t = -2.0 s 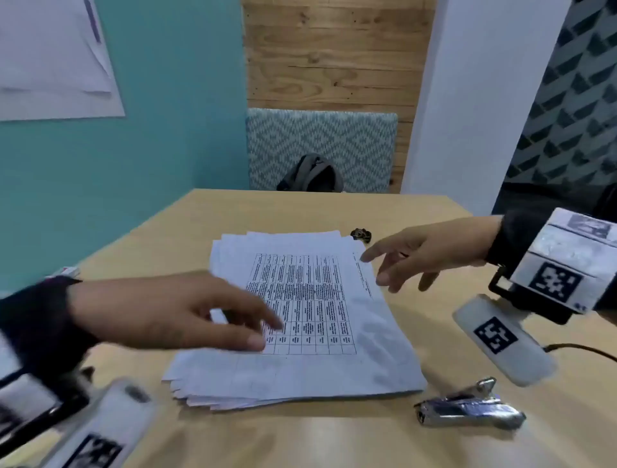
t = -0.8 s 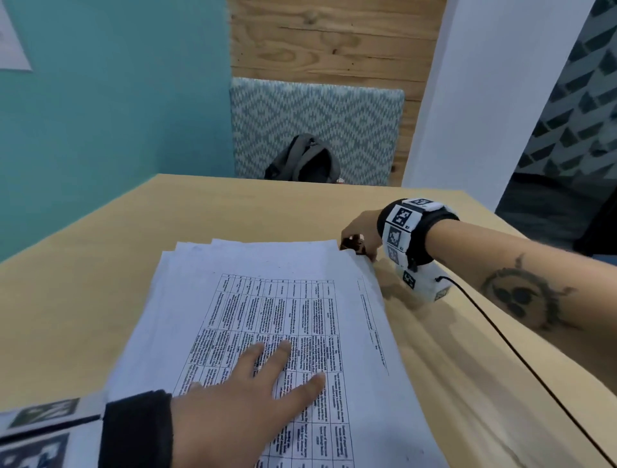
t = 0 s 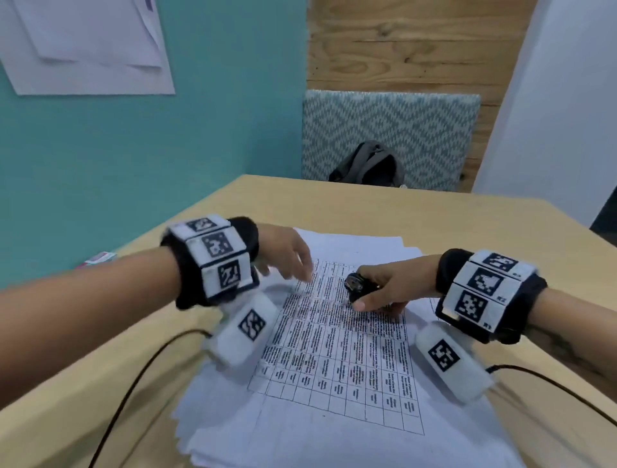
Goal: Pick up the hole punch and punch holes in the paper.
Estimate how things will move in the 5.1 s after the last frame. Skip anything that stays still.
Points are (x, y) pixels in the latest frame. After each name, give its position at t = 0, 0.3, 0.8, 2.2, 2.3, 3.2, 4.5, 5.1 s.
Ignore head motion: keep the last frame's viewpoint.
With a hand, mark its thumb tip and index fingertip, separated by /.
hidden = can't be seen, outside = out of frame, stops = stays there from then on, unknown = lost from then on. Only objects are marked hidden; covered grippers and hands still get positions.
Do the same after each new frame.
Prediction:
small black claw-style punch: (360, 287) (371, 303) (377, 299) (395, 236) (395, 235) (539, 155) (407, 218) (406, 227)
unlabeled printed paper set: (337, 338) (337, 338) (331, 334) (336, 313) (336, 312) (413, 131) (358, 277) (368, 287)
left hand: (314, 281)/(312, 276) (349, 249)/(345, 229) (358, 238)/(349, 224) (339, 226)/(337, 202) (342, 222)/(340, 205) (380, 112)/(366, 114) (372, 213)/(389, 192) (383, 225)/(389, 202)
right hand: (353, 309)/(358, 303) (366, 328)/(362, 310) (372, 323)/(371, 310) (388, 257)/(384, 231) (388, 258)/(385, 234) (567, 231)/(484, 172) (389, 246)/(380, 208) (388, 256)/(388, 228)

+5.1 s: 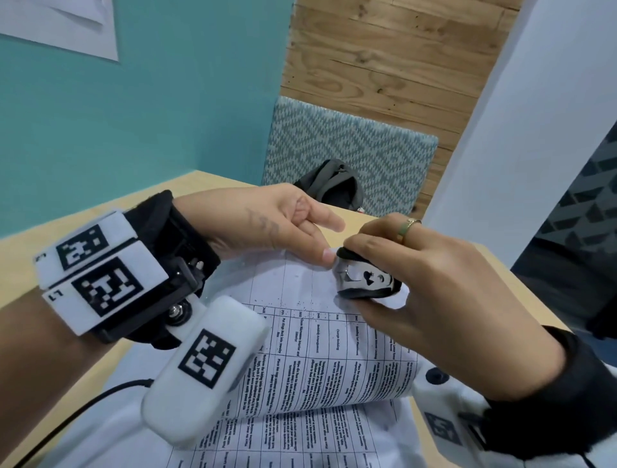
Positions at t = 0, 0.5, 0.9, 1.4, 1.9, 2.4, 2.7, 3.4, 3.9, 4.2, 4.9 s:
small black claw-style punch: (367, 276) (367, 285) (387, 268) (398, 259) (378, 316) (401, 285) (389, 267) (377, 277) (378, 276) (391, 264) (390, 306)
unlabeled printed paper set: (313, 352) (310, 361) (318, 351) (318, 348) (299, 341) (315, 349) (311, 340) (311, 343) (310, 341) (318, 335) (304, 328)
left hand: (342, 269)/(351, 237) (340, 276)/(363, 245) (347, 270)/(373, 238) (345, 265)/(367, 245) (344, 271)/(341, 262) (321, 295)/(342, 265) (326, 287)/(347, 261) (332, 278)/(363, 249) (347, 275)/(365, 247) (353, 267)/(373, 229) (324, 258)/(335, 248)
right hand: (343, 309)/(347, 273) (344, 301)/(352, 286) (353, 294)/(348, 265) (371, 295)/(364, 259) (362, 359)/(350, 322) (382, 330)/(370, 279) (358, 302)/(352, 252) (354, 301)/(362, 276) (351, 286)/(360, 276) (358, 285)/(353, 256) (368, 353)/(345, 296)

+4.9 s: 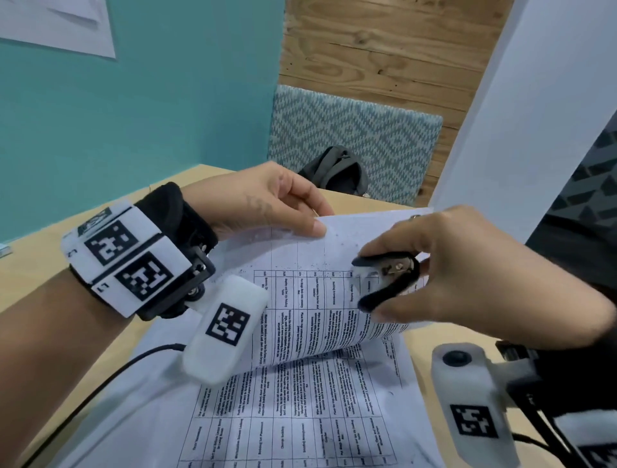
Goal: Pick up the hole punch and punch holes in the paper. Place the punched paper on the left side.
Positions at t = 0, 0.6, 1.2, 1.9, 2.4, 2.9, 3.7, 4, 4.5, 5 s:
small black claw-style punch: (388, 277) (428, 272) (452, 200) (393, 302) (423, 268) (381, 295) (368, 333) stops
unlabeled printed paper set: (308, 304) (313, 289) (279, 175) (281, 291) (296, 208) (114, 269) (84, 341) (91, 330) (122, 355) (122, 355)
left hand: (324, 237)/(334, 227) (308, 237)/(339, 208) (212, 168)/(225, 159) (215, 277)/(215, 304) (240, 170)/(233, 175) (120, 151)/(92, 158) (91, 311)/(116, 217) (122, 290)/(104, 219) (321, 271)/(329, 253) (336, 261)/(328, 250)
right hand: (368, 320)/(345, 270) (443, 327)/(388, 269) (495, 247)/(425, 194) (382, 302)/(400, 311) (415, 269)/(429, 278) (376, 300)/(381, 298) (354, 347)/(360, 327) (354, 348)/(361, 329) (361, 354)/(359, 330) (360, 346)/(361, 326)

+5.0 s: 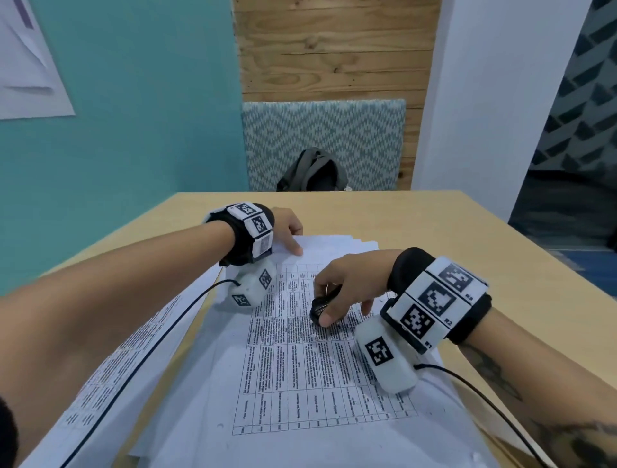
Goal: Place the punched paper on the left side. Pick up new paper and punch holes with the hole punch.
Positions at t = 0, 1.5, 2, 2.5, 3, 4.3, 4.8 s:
small black claw-style punch: (324, 307) (343, 162) (333, 262) (341, 204) (298, 175) (306, 194) (314, 177)
printed paper set marked H.R: (313, 343) (104, 113) (192, 195) (153, 171) (145, 185) (184, 214) (189, 208)
left hand: (302, 253)/(291, 245) (273, 127)/(252, 144) (263, 189)/(263, 205) (246, 182)/(242, 194) (252, 175)/(267, 188) (276, 200)/(287, 203) (292, 209)/(284, 199)
right hand: (316, 319)/(321, 303) (325, 204)/(313, 163) (332, 306)/(295, 269) (338, 230)/(314, 191) (281, 202)/(278, 167) (281, 206)/(288, 202) (287, 212)/(280, 179)

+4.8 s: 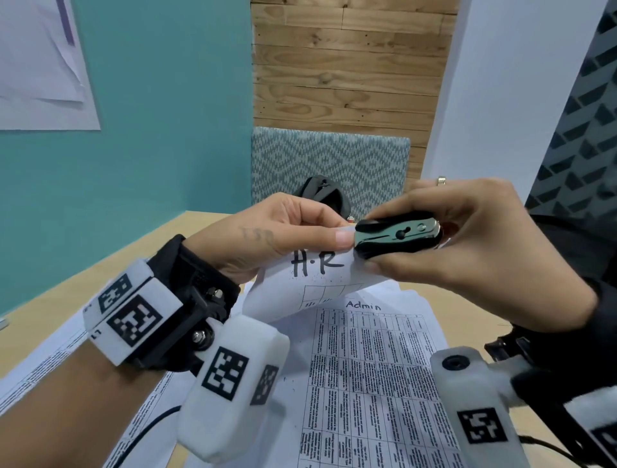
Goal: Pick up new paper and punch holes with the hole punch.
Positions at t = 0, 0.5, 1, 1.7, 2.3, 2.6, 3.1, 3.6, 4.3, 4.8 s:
small black claw-style punch: (397, 234) (410, 230) (403, 235) (393, 246) (393, 249) (394, 249) (398, 245) (397, 252) (410, 242) (414, 239)
printed paper set marked H.R: (318, 280) (316, 280) (333, 284) (344, 294) (345, 300) (347, 303) (342, 301) (329, 312) (340, 318) (346, 317)
left hand: (364, 263)/(358, 252) (351, 248)/(338, 250) (334, 237)/(321, 236) (344, 240)/(356, 215) (344, 245)/(358, 221) (345, 245)/(357, 222) (350, 252)/(360, 224) (364, 271)/(367, 235) (369, 261)/(381, 262) (372, 250)/(373, 258)
right hand: (365, 268)/(356, 231) (381, 256)/(372, 229) (387, 266)/(367, 221) (380, 266)/(365, 241) (381, 275)/(363, 239) (379, 272)/(369, 245) (378, 261)/(371, 247) (370, 282)/(357, 251) (379, 280)/(365, 241) (382, 277)/(370, 238)

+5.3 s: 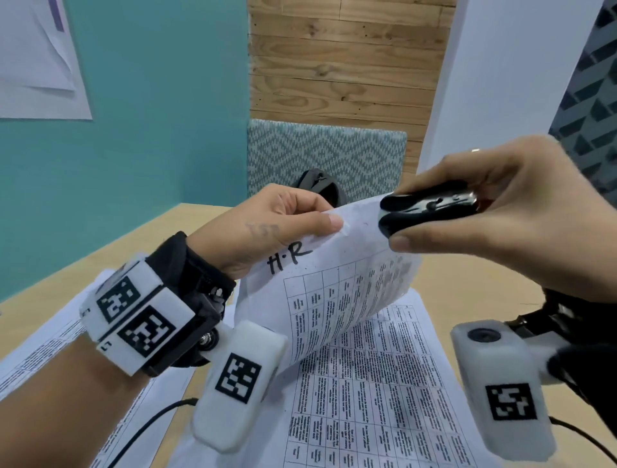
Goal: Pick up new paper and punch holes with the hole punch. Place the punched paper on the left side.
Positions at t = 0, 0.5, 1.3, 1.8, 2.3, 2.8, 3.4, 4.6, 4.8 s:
small black claw-style punch: (427, 210) (429, 267) (415, 246) (454, 198) (387, 267) (385, 306) (423, 273) (375, 243) (385, 201)
printed paper set marked H.R: (328, 285) (333, 286) (379, 258) hidden (55, 301) (60, 398) (135, 386) stops
printed paper set marked Admin: (362, 381) (362, 381) (362, 381) (362, 381) (362, 381) (362, 381) (362, 381) (344, 318) (359, 283)
left hand: (352, 231)/(341, 239) (338, 228)/(335, 236) (302, 180)/(324, 169) (263, 196)/(258, 186) (49, 220)/(44, 212) (105, 289)/(83, 247) (322, 299)/(314, 286) (325, 221)/(316, 211) (328, 194)/(310, 172)
right hand: (388, 261)/(384, 209) (416, 312)/(391, 266) (430, 295)/(388, 234) (492, 245)/(428, 183) (365, 284)/(355, 260) (370, 320)/(358, 301) (405, 271)/(397, 273) (364, 256)/(361, 237) (371, 219)/(371, 194)

